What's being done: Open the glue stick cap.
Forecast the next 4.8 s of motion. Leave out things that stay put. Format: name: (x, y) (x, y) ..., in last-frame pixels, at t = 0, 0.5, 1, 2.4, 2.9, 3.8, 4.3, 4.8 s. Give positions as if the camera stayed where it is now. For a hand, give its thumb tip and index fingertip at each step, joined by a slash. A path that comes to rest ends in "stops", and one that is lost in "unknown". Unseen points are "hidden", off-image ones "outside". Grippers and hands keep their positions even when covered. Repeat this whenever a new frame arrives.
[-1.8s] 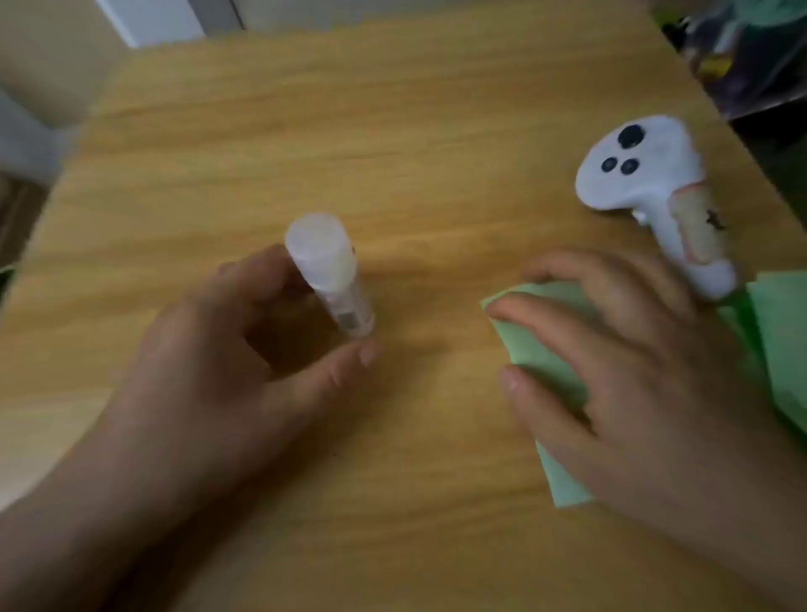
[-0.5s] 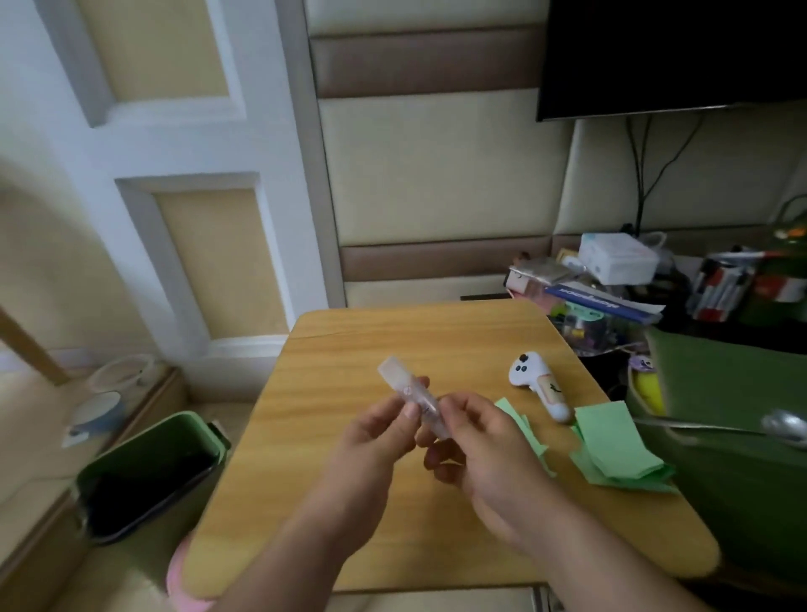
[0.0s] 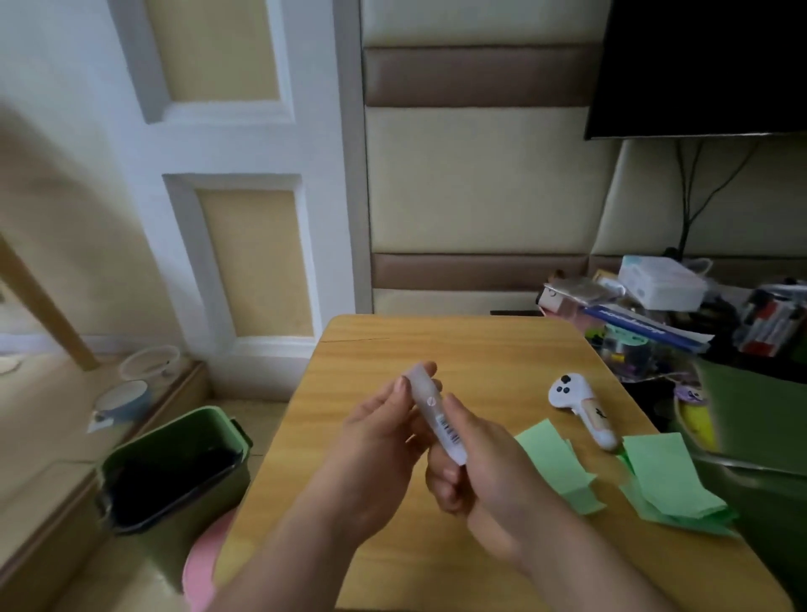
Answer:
white glue stick: (440, 423) (451, 411) (509, 403) (456, 406) (452, 400) (446, 403) (451, 404) (443, 401)
translucent glue stick cap: (417, 377) (431, 382) (371, 392) hidden hidden hidden hidden hidden
left hand: (413, 381)/(443, 374) (430, 381)/(461, 377) (364, 380)/(374, 367) (449, 403)/(459, 389) (453, 391)/(459, 386) (461, 399)/(440, 382) (461, 394)/(448, 391) (460, 395)/(445, 392)
right hand: (444, 394)/(421, 432) (450, 417)/(427, 418) (523, 399)/(484, 409) (449, 428)/(474, 413) (489, 405)/(458, 444) (480, 408)/(436, 452) (490, 405)/(432, 442) (471, 412)/(433, 444)

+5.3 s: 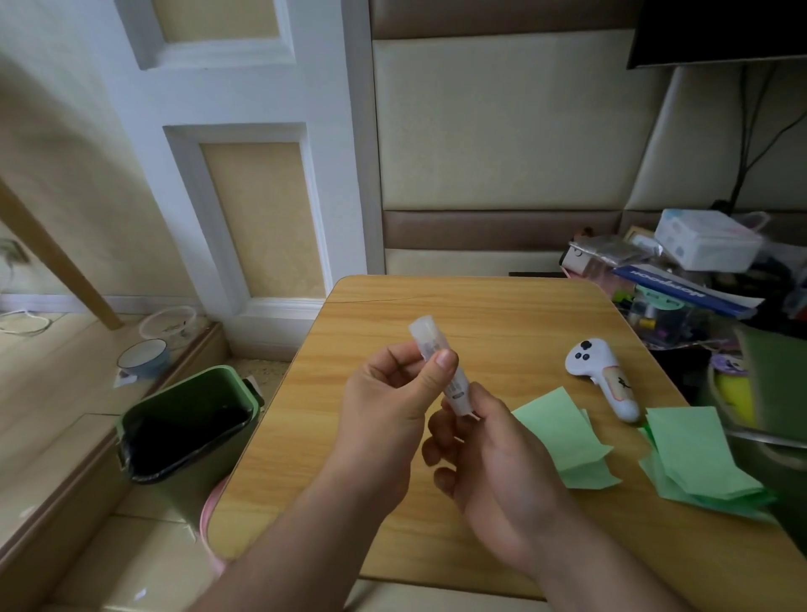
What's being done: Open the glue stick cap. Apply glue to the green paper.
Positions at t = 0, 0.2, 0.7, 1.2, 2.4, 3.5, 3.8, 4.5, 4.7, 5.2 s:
white glue stick: (443, 366) (450, 366) (448, 362) (443, 361) (464, 363) (630, 337) (612, 337) (559, 364) (548, 368) (510, 384)
green paper square: (561, 430) (561, 430) (561, 430) (561, 430) (561, 430) (563, 423) (556, 426) (498, 387) (485, 444) (485, 483)
left hand: (453, 358)/(447, 356) (456, 356)/(450, 353) (448, 355)/(450, 350) (445, 352)/(448, 349) (474, 355)/(464, 353) (563, 447)/(555, 450) (508, 406)/(520, 403) (473, 393)/(471, 397) (455, 476)/(458, 473) (463, 504)/(474, 486)
right hand: (466, 381)/(437, 407) (490, 372)/(456, 435) (487, 368)/(442, 415) (471, 378)/(436, 410) (494, 379)/(457, 407) (647, 357)/(613, 365) (638, 357)/(591, 366) (583, 367)/(556, 388) (566, 372)/(558, 381) (523, 375)/(505, 380)

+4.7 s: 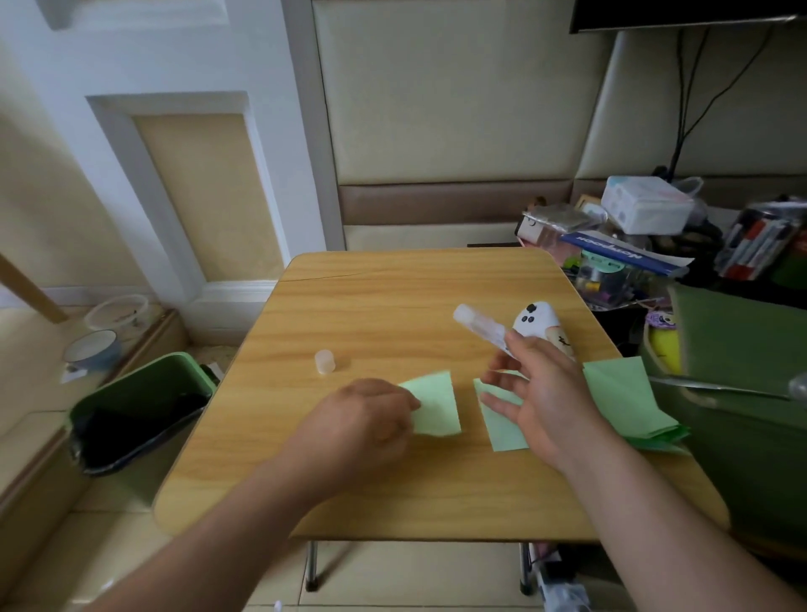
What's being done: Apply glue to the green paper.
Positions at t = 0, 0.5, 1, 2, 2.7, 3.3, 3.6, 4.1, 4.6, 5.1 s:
white glue stick: (488, 329) (453, 347) (439, 365) (421, 372) (411, 381) (422, 379) (448, 377) (421, 379) (465, 375) (425, 384)
green paper square: (429, 405) (430, 442) (427, 439) (428, 438) (430, 450) stops
left hand: (402, 437)/(404, 434) (410, 462)/(422, 446) (411, 439)/(395, 420) (413, 427)/(367, 417) (416, 462)/(418, 430) (415, 462)/(417, 429) (416, 462)/(417, 427) (415, 463)/(417, 429) (415, 463)/(413, 425) (415, 467)/(374, 414)
right hand: (504, 332)/(497, 341) (465, 337)/(449, 343) (423, 354)/(432, 357) (408, 368)/(422, 350) (395, 383)/(412, 382) (404, 377)/(422, 381) (437, 379)/(450, 375) (407, 383)/(419, 384) (454, 377)/(463, 360) (412, 386)/(428, 370)

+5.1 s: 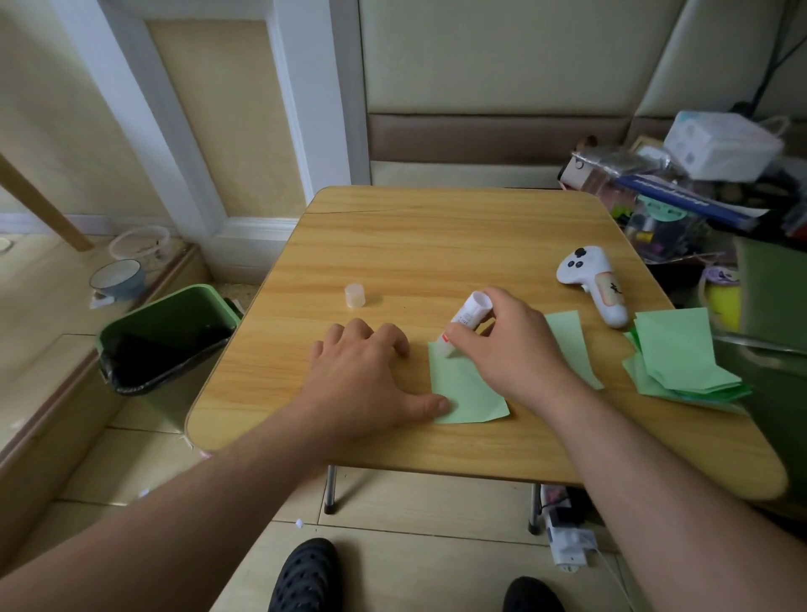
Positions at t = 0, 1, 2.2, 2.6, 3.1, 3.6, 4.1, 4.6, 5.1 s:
white glue stick: (464, 322) (503, 322) (510, 324) (476, 319) (482, 330) (511, 320) (463, 336) (514, 334) (461, 336)
right hand: (450, 323)/(468, 307) (490, 322)/(502, 302) (495, 324)/(509, 312) (458, 320)/(481, 318) (466, 330)/(485, 327) (496, 322)/(514, 318) (445, 338)/(470, 337) (497, 338)/(515, 334) (442, 340)/(470, 340)

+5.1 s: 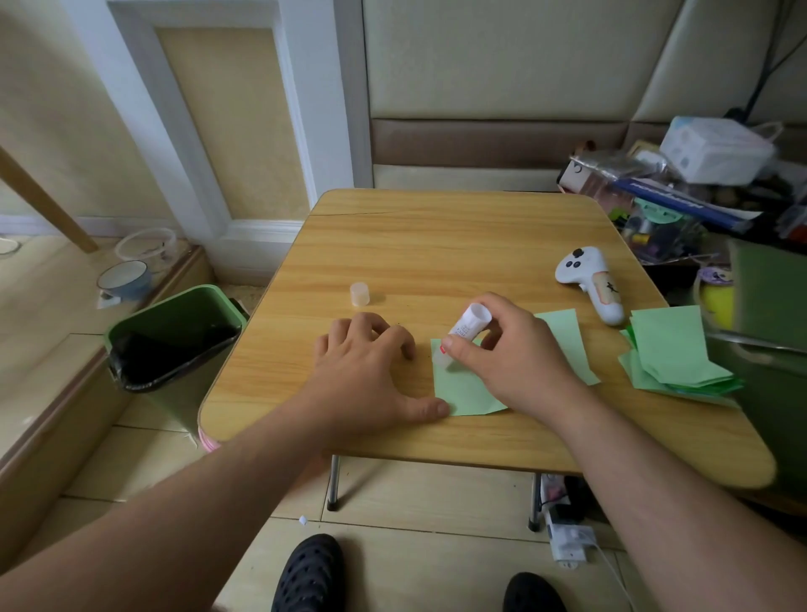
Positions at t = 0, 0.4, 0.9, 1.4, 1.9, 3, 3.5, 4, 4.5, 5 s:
white glue stick: (463, 332) (481, 335) (514, 333) (458, 342) (506, 341) (500, 344) (498, 330) (478, 351) (511, 347) (466, 354)
right hand: (445, 336)/(471, 336) (465, 339)/(484, 341) (500, 336)/(520, 334) (438, 346)/(462, 342) (488, 347)/(502, 341) (483, 348)/(499, 343) (476, 337)/(495, 332) (459, 357)/(478, 350) (496, 352)/(511, 345) (447, 361)/(469, 355)

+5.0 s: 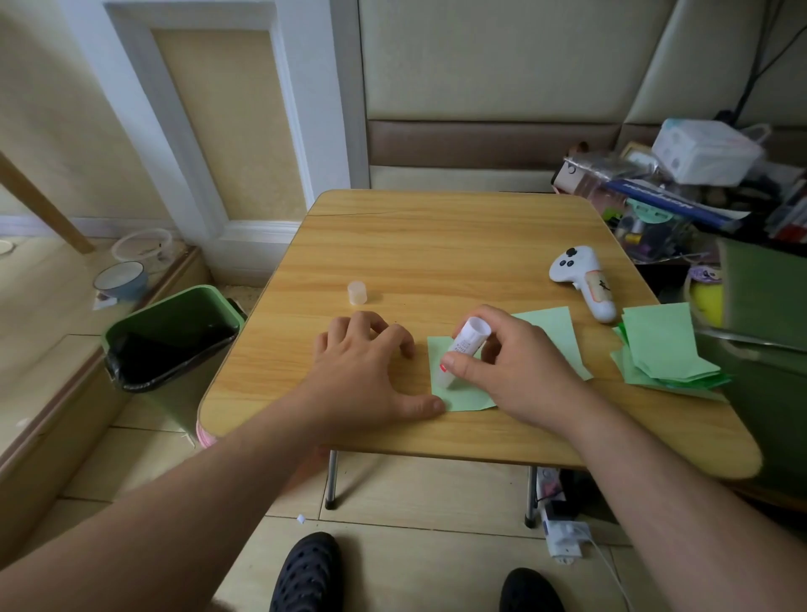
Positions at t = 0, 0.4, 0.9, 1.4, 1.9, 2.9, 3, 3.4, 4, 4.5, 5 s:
white glue stick: (462, 351) (490, 351) (501, 332) (475, 358) (513, 353) (514, 358) (511, 355) (467, 361) (515, 360) (465, 366) (506, 365)
left hand: (444, 403)/(413, 349) (442, 405)/(413, 350) (434, 388)/(407, 349) (435, 396)/(409, 350) (434, 395)/(411, 348) (440, 404)/(413, 351) (439, 403)/(414, 350) (435, 396)/(411, 349) (436, 396)/(414, 349) (425, 376)/(411, 348) (436, 386)/(411, 349)
right hand: (443, 358)/(465, 351) (470, 359)/(486, 349) (478, 340)/(503, 338) (457, 367)/(476, 358) (497, 358)/(512, 351) (498, 367)/(510, 359) (497, 363)/(510, 354) (447, 369)/(468, 360) (499, 369)/(508, 358) (446, 372)/(464, 364) (493, 374)/(504, 361)

